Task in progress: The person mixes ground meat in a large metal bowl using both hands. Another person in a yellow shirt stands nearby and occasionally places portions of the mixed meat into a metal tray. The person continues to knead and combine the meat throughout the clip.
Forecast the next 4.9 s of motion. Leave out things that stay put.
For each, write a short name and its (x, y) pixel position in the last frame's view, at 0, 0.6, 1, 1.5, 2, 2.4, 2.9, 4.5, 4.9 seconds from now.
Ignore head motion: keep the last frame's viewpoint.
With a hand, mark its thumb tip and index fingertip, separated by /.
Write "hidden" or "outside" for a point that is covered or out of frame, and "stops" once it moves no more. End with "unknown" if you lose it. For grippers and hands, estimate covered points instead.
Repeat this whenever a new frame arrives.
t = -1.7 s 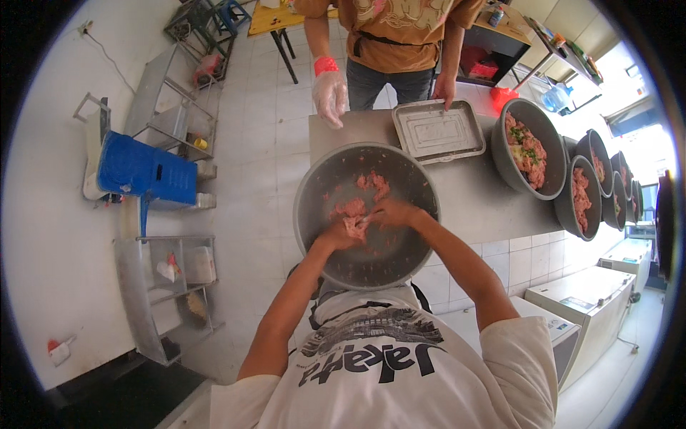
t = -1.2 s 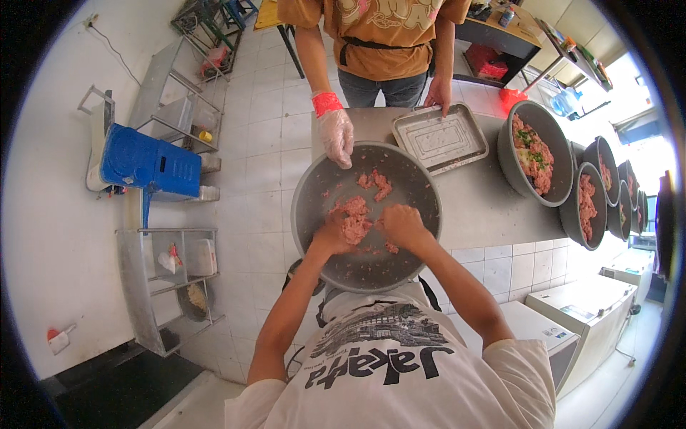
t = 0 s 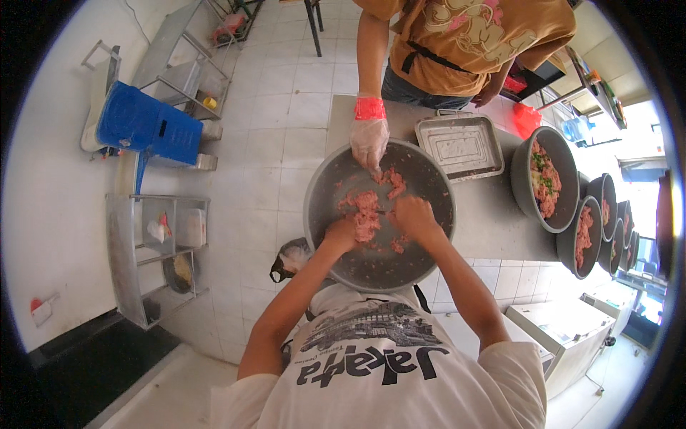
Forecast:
pink ground meat: (366, 216) (365, 211) (367, 214) (367, 212) (362, 207) (365, 198) (366, 204) stops
left hand: (362, 246)/(352, 219) (372, 240)/(350, 213) (366, 240)/(354, 212) (370, 239)/(352, 210) (368, 232)/(351, 197) (370, 209)/(367, 195) (356, 212)/(349, 206) (363, 230)/(354, 215) (365, 228)/(352, 202)
right hand: (393, 217)/(401, 217) (378, 244)/(381, 242) (385, 213)/(389, 210) (381, 240)/(383, 238) (373, 215)/(375, 212) (375, 210)/(377, 206) (393, 198)/(396, 196) (382, 220)/(386, 218) (390, 220)/(392, 218)

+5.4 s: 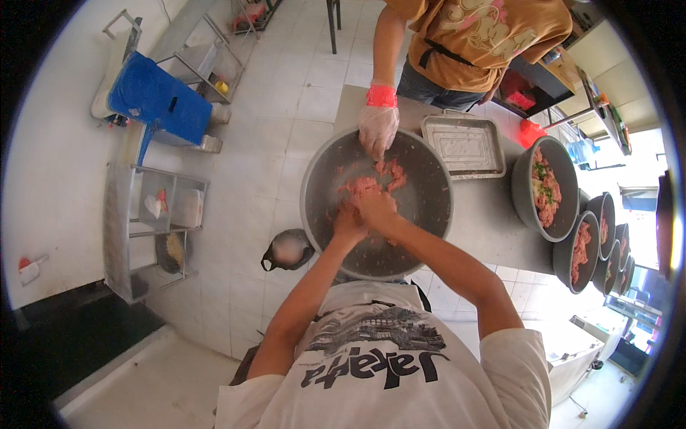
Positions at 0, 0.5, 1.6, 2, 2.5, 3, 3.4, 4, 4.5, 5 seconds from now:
pink ground meat: (366, 190) (366, 199) (368, 207) (360, 206) (360, 199) (363, 192) (361, 192) (367, 200) (355, 197) (368, 215)
left hand: (373, 220)/(353, 198) (362, 214)/(358, 194) (355, 226)/(347, 200) (348, 224)/(349, 204) (352, 208)/(352, 195) (364, 207)/(356, 181) (355, 202)/(348, 177) (351, 200)/(348, 175) (360, 212)/(343, 188) (355, 224)/(342, 194)
right hand: (361, 209)/(364, 201) (395, 195)/(397, 195) (360, 197)/(352, 192) (362, 205)/(362, 200) (373, 218)/(377, 209) (382, 205)/(390, 207) (377, 206)/(384, 206) (385, 213)/(390, 211) (366, 201)/(372, 196) (359, 195)/(360, 193)

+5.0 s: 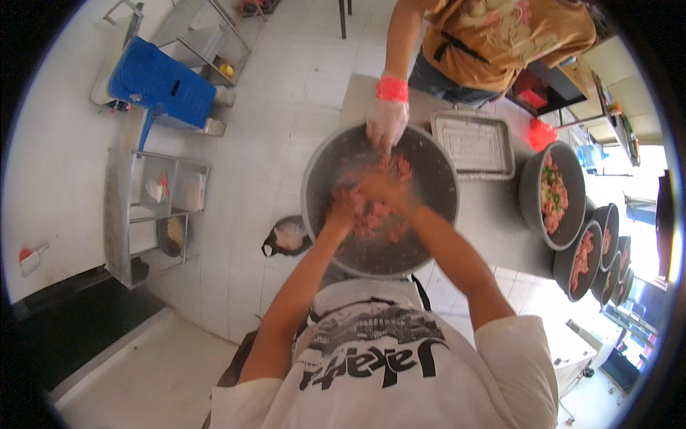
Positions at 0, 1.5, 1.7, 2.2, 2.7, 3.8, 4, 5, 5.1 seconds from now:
pink ground meat: (371, 208) (364, 199) (364, 211) (370, 195) (368, 187) (369, 193) (365, 192) (372, 190) (373, 193)
left hand: (357, 215)/(346, 185) (356, 207)/(347, 174) (355, 205)/(351, 178) (354, 203)/(347, 172) (353, 194)/(346, 170) (355, 210)/(352, 176) (351, 208)/(358, 176) (349, 203)/(343, 191) (352, 203)/(344, 190)
right hand: (363, 188)/(364, 185) (369, 187)/(372, 179) (362, 192)/(364, 188) (367, 191)/(363, 184) (380, 175)/(379, 170) (386, 195)/(394, 196) (377, 200)/(381, 199) (382, 190)/(387, 192) (386, 189)/(394, 190)

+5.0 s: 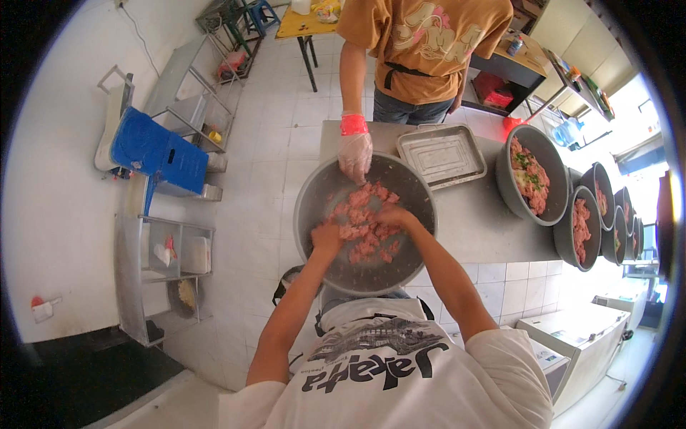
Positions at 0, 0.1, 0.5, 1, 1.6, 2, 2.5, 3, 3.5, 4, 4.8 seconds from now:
left hand: (342, 238)/(335, 228) (345, 237)/(335, 227) (352, 240)/(342, 230) (354, 243)/(349, 235) (346, 240)/(344, 237) (349, 238)/(345, 228) (350, 237)/(349, 231) (352, 234)/(350, 227) (347, 233)/(338, 224) (351, 241)/(351, 236) (350, 248)/(346, 243)
right hand: (369, 219)/(375, 221) (372, 218)/(381, 217) (362, 232)/(367, 228) (379, 239)/(382, 239) (364, 238)/(370, 232) (366, 226)/(373, 221) (353, 231)/(354, 229) (365, 228)/(375, 220) (381, 223)/(389, 218) (366, 245)/(371, 244) (364, 244)/(367, 242)

